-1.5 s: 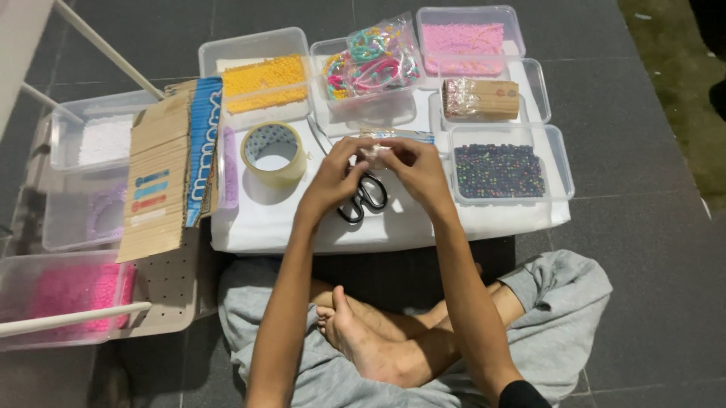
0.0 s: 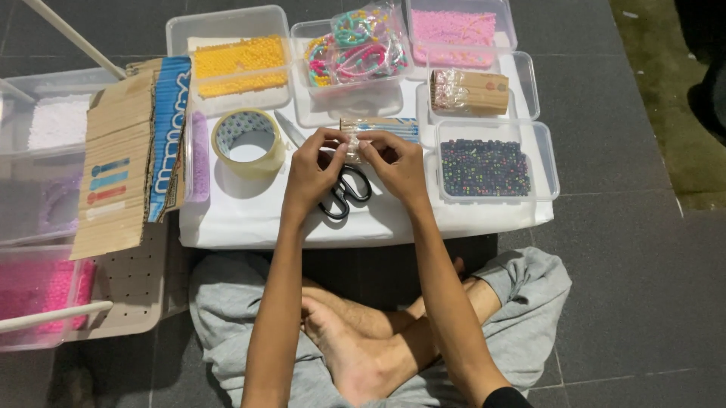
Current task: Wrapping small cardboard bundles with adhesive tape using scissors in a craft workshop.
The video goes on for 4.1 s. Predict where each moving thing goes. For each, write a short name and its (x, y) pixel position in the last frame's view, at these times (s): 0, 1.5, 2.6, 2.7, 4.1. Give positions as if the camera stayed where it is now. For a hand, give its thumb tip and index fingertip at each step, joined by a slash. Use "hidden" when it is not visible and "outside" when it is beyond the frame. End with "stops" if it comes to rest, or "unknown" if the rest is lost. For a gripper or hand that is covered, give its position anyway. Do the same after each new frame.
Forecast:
left hand: (347, 146)/(347, 142) (359, 155)/(352, 134) (354, 149)/(350, 150) (358, 155)/(352, 150) (353, 148)/(349, 153)
right hand: (361, 145)/(357, 136) (360, 150)/(364, 139) (358, 152)/(360, 144) (354, 154)/(357, 148) (366, 147)/(367, 148)

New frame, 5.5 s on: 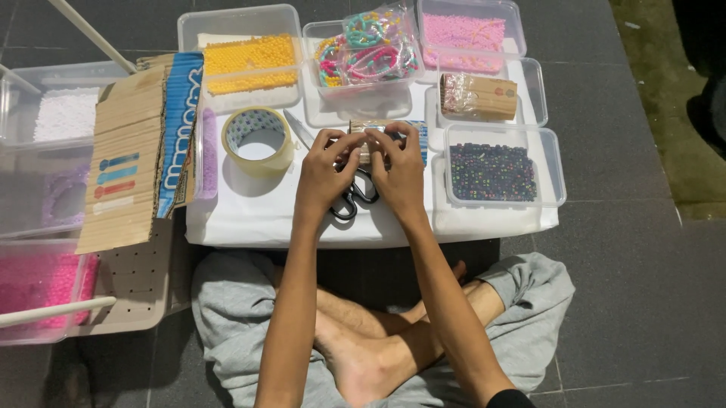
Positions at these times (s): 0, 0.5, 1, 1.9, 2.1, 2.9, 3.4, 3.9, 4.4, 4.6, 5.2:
roll of clear adhesive tape: (258, 141) (258, 141) (253, 137) (292, 155) (292, 151) (290, 151) (289, 156) (289, 156) (290, 155) stops
left hand: (359, 154)/(367, 137) (355, 152)/(364, 134) (270, 171)/(275, 126) (302, 165)/(287, 128) (302, 158)/(299, 147) (287, 125)/(281, 146) (268, 113)/(279, 132) (302, 162)/(296, 144) (299, 150)/(299, 141) (295, 146)/(300, 124) (284, 120)/(304, 105)
right hand: (376, 149)/(367, 129) (372, 152)/(362, 129) (370, 146)/(367, 123) (310, 191)/(313, 178) (308, 188)/(314, 178) (291, 188)/(316, 189) stops

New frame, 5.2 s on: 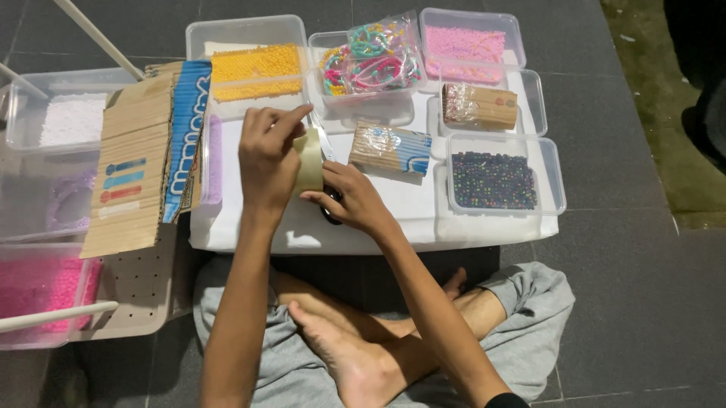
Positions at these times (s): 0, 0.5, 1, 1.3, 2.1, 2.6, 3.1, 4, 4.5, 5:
roll of clear adhesive tape: (304, 160) (304, 160) (303, 164) (302, 165) (300, 156) (297, 149) (287, 171) (297, 160) (266, 153) (266, 153)
black-handled scissors: (330, 177) (330, 177) (330, 177) (330, 177) (347, 191) (381, 171) (366, 188) (376, 156) (334, 174) (319, 179)
left hand: (293, 127)/(313, 112) (307, 132)/(301, 142) (284, 122)/(300, 109) (305, 118)/(300, 108) (307, 114)/(308, 100) (300, 118)/(298, 103) (303, 132)/(302, 119) (253, 123)/(265, 103) (318, 176)/(281, 113) (321, 179)/(285, 137)
right hand: (299, 197)/(321, 196) (300, 198)/(320, 195) (301, 203)/(320, 197) (309, 208)/(322, 196) (353, 214)/(368, 196) (370, 240)/(399, 189) (372, 239)/(399, 202) (361, 186)/(389, 189) (335, 198)/(358, 194) (329, 196)/(345, 197)

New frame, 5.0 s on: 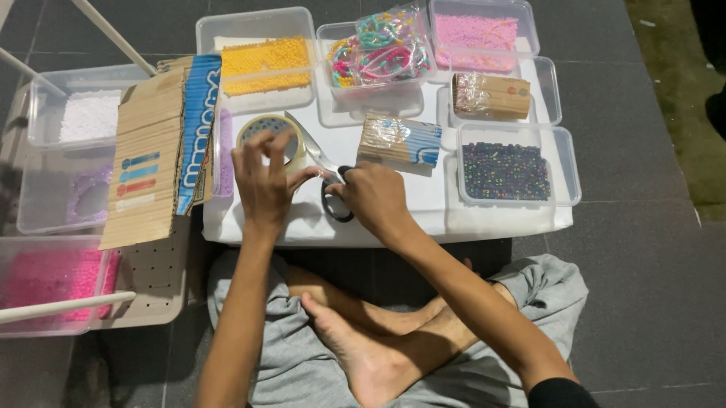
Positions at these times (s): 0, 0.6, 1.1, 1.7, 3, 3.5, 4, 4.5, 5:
black-handled scissors: (326, 172) (348, 183) stops
left hand: (327, 172)/(292, 130) (366, 160)/(342, 162) (355, 156)/(368, 121) (380, 159)/(357, 113) (384, 158)/(378, 138) (382, 157)/(364, 103) (369, 134)/(365, 118) (368, 132)/(366, 123) (366, 136)/(364, 136)
right hand: (336, 189)/(352, 191) (371, 147)/(364, 154) (398, 113)/(399, 116) (375, 126)/(382, 117) (377, 123)/(375, 121) (391, 123)/(376, 121) (392, 124)/(377, 121) (375, 125)/(375, 122) (373, 127)/(377, 115)

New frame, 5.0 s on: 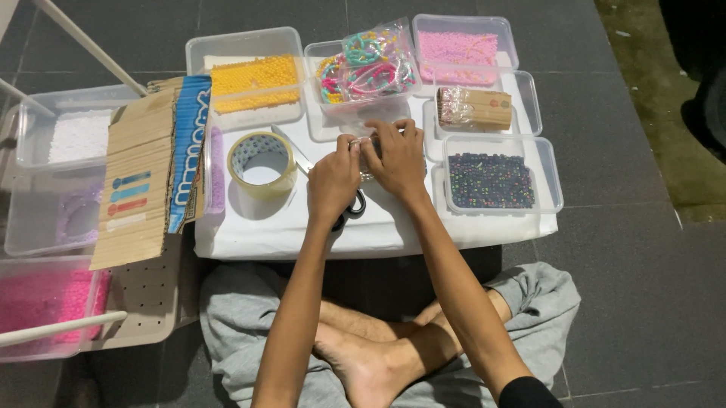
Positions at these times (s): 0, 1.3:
roll of clear adhesive tape: (262, 163) (288, 156)
left hand: (355, 148)/(353, 148) (285, 173)/(274, 158)
right hand: (362, 139)/(366, 127) (333, 172)/(335, 149)

